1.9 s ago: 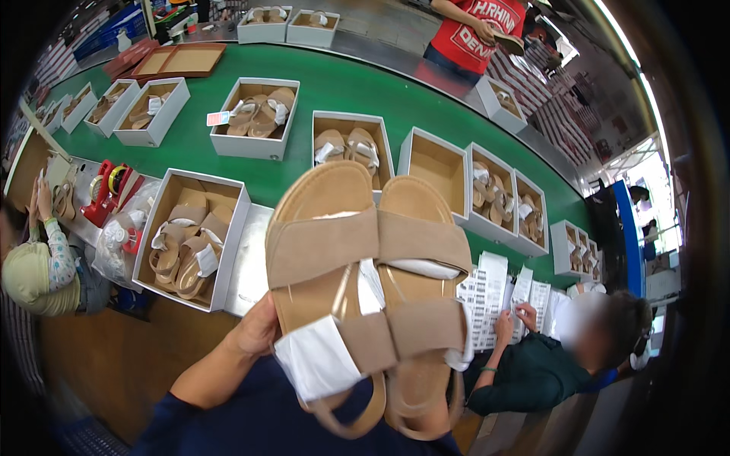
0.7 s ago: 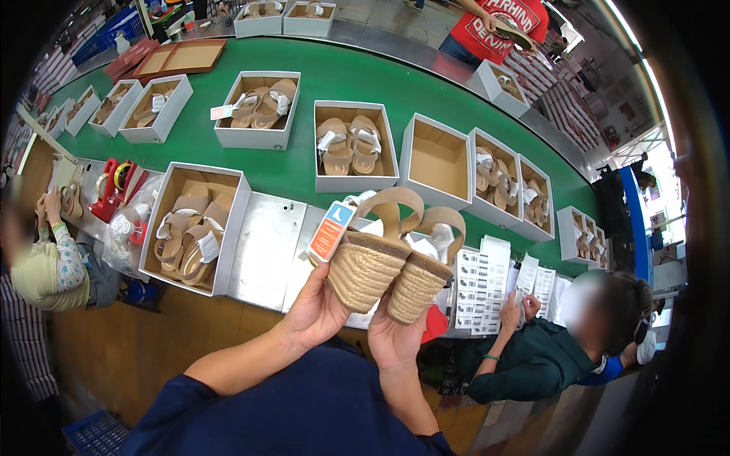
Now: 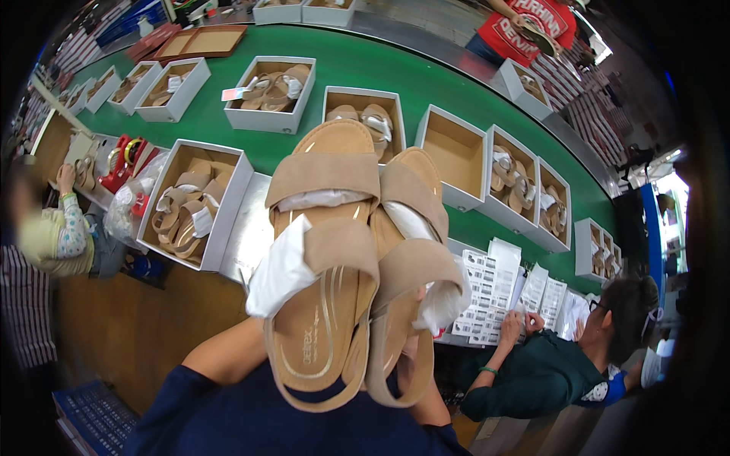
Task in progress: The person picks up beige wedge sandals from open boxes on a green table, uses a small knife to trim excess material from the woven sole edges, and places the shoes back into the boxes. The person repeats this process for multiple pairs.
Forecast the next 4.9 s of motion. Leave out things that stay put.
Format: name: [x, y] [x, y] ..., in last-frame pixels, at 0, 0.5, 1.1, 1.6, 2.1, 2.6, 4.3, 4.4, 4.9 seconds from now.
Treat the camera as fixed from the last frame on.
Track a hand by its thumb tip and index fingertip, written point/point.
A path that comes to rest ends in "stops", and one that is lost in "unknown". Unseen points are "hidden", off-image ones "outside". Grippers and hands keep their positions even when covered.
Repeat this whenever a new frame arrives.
beige wedge sandal (left foot): [322, 256] [417, 216] [433, 214] [423, 213] [433, 217] [437, 167] [355, 6] stops
beige wedge sandal (right foot): [411, 274] [364, 175] [478, 235] [476, 233] [415, 177] [467, 168] [370, 7] stops
beige wedge sandal (left foot): [342, 115] [342, 115] [342, 115] [342, 115] [342, 115] [342, 115] [342, 115] [342, 115] [369, 117]
beige wedge sandal (right foot): [378, 125] [378, 125] [378, 125] [378, 125] [378, 125] [378, 125] [378, 125] [378, 125] [402, 121]
left hand: [299, 243]/[337, 233] [378, 286]/[365, 198] [285, 236]/[270, 211] unknown
right hand: [409, 288]/[400, 262] [427, 272]/[409, 250] [441, 256]/[422, 237] [436, 249]/[423, 231] [427, 261]/[419, 241] [460, 208]/[461, 205] [351, 75]/[352, 74] [374, 94]/[377, 92] [393, 130]/[397, 128]

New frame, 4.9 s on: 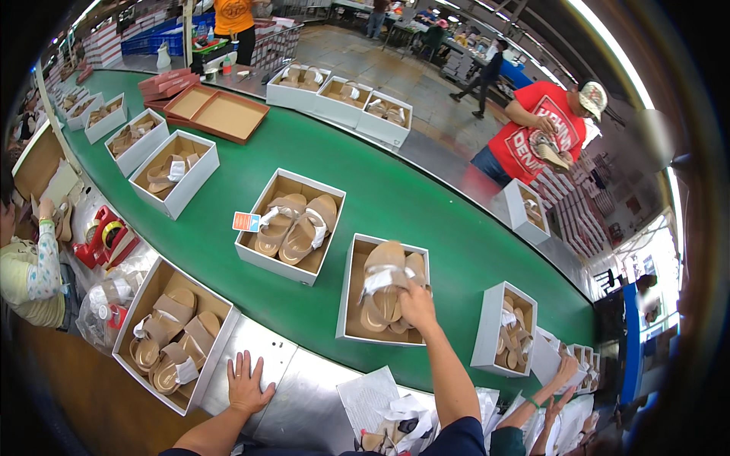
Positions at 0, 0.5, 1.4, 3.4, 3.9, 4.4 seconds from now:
beige wedge sandal (left foot): [382, 285] [314, 402] [294, 390] [277, 434] stops
beige wedge sandal (right foot): [413, 285] [356, 394] [334, 422] [330, 445] stops
left hand: [272, 386]/[259, 360] [279, 381]/[264, 355] [275, 397]/[271, 380] unknown
right hand: [400, 290]/[403, 283] [337, 411]/[337, 396] [321, 426]/[333, 398] outside/[590, 441] outside/[582, 439] outside

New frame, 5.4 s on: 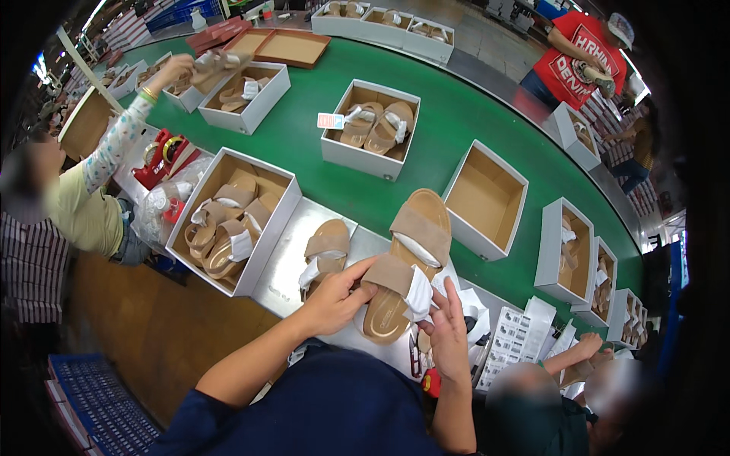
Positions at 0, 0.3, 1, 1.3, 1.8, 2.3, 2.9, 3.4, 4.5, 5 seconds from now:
beige wedge sandal (left foot): [325, 255] [325, 255] [358, 274] [355, 281] [353, 323] [370, 339] [380, 336] [387, 296] [282, 181] [351, 264]
beige wedge sandal (right foot): [406, 268] [447, 298] [461, 318] [445, 316] [446, 338] [462, 365] [430, 344] [472, 329] [527, 341] [421, 313]
left hand: [374, 290]/[385, 257] [386, 349]/[402, 310] [345, 270]/[336, 259] [343, 275]/[384, 289] [337, 301]/[387, 333] [350, 338]/[364, 295] [365, 328]/[370, 281] [334, 289]/[358, 265] [297, 229]/[283, 177] [325, 276]/[359, 279]
right hand: [435, 309]/[442, 280] [464, 308]/[430, 282] [468, 320]/[437, 293] [445, 323]/[412, 302] [461, 341]/[403, 345] [489, 362]/[452, 332] [428, 347]/[436, 320] [501, 354]/[488, 312] [485, 373]/[526, 373] [418, 355]/[408, 319]

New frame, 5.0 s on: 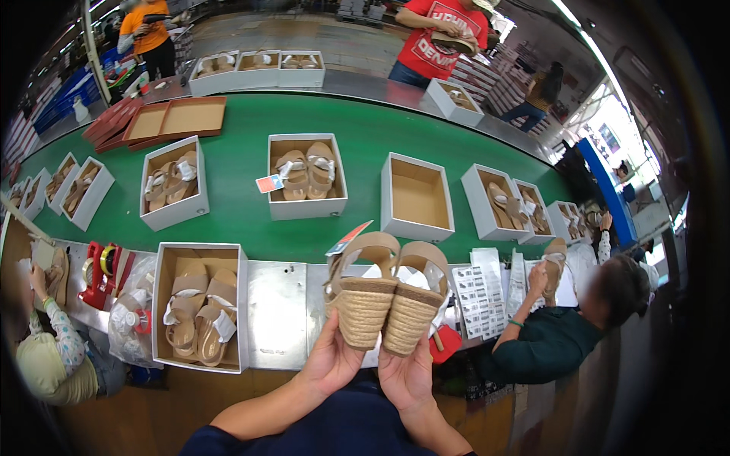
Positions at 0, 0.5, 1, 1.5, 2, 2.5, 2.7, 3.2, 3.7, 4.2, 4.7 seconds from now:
beige wedge sandal (left foot): [363, 291] [348, 313] [363, 328] [323, 381] [353, 382] [342, 376] [336, 357] [342, 369] [350, 371] [307, 329] [354, 314]
beige wedge sandal (right foot): [415, 299] [433, 327] [421, 319] [350, 319] stops
yellowish rubber cleaning block: hidden hidden hidden [397, 328] [401, 325] [406, 301] [409, 335] [395, 351] [406, 318] [390, 306] [390, 306]
left hand: [331, 312]/[356, 300] [336, 311]/[375, 321] [355, 330]/[390, 325] [324, 378]/[316, 352] [347, 386]/[346, 364] [340, 385]/[335, 351] [337, 378]/[328, 338] [345, 387]/[339, 345] [348, 389]/[347, 347] [318, 352]/[272, 314] [376, 352]/[322, 303]
right hand: [428, 327]/[406, 308] [443, 336]/[402, 327] [425, 313]/[388, 325] [399, 328]/[400, 323] [406, 330]/[409, 315] [406, 300]/[407, 299] [411, 327]/[410, 319] [391, 353]/[392, 344] [404, 311]/[408, 302] [406, 328]/[411, 317] [407, 335]/[411, 332]

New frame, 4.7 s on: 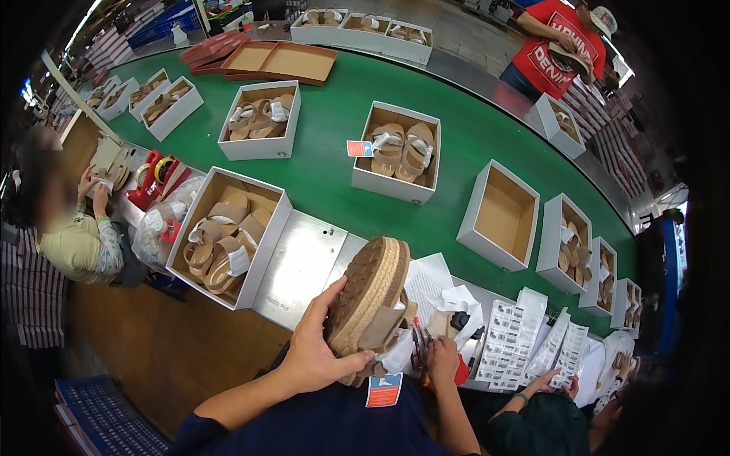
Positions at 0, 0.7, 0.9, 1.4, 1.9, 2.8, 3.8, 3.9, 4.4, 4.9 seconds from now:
beige wedge sandal (left foot): [367, 306] [362, 314] [369, 315] [379, 320] [378, 323] [310, 285] [331, 296] [335, 292] [329, 319] [372, 329]
small metal trimming tool: hidden [449, 307] [475, 303] [432, 349] [421, 351] [374, 328] [380, 314] [391, 318] [466, 316] [412, 345]
left hand: [368, 356]/[339, 280] [361, 366]/[329, 293] [363, 372]/[335, 298] [371, 378]/[346, 301] [370, 377]/[346, 305] [333, 311]/[353, 311] [331, 306]/[308, 274] [329, 307]/[313, 277] [306, 317]/[367, 298] [352, 354]/[348, 298]
right hand: [428, 346]/[434, 345] [448, 305]/[454, 321] [461, 306]/[475, 317] [426, 360]/[454, 369] [420, 365]/[444, 372] [369, 335]/[404, 343] [367, 327]/[387, 336] [380, 330]/[398, 339] [466, 321]/[451, 335] [405, 352]/[431, 364]

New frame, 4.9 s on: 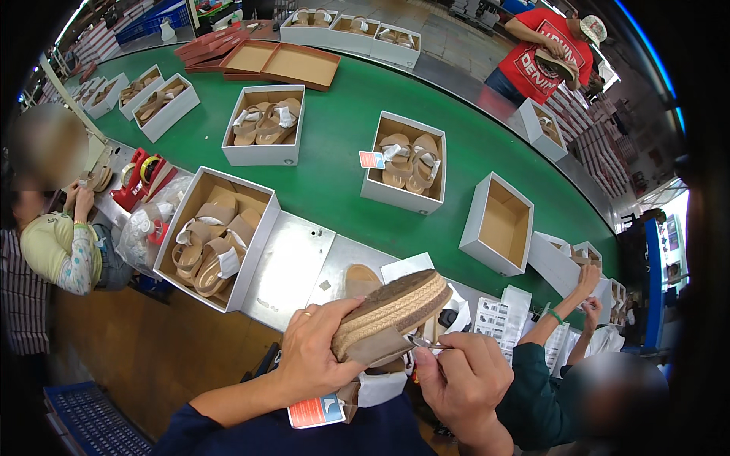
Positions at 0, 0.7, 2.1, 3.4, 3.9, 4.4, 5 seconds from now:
beige wedge sandal (left foot): [382, 331] [353, 313] [337, 302] [304, 308] [281, 303] [299, 322] [314, 320]
beige wedge sandal (right foot): [363, 282] [363, 282] [363, 282] [374, 312] [383, 304] [386, 324] [412, 328]
small metal trimming tool: [424, 343] [423, 335] [410, 327] [387, 340] hidden hidden hidden
left hand: [360, 355]/[357, 300] [341, 349]/[318, 293] [329, 342]/[303, 282] [296, 286]/[339, 302] [278, 282]/[326, 272] [297, 314]/[354, 313] [310, 303]/[350, 286]
right hand: [417, 351]/[443, 360] [403, 355]/[415, 334] [391, 338]/[415, 341] [377, 338]/[386, 312] [399, 317]/[385, 306] [415, 340]/[386, 324] [441, 316]/[384, 307]

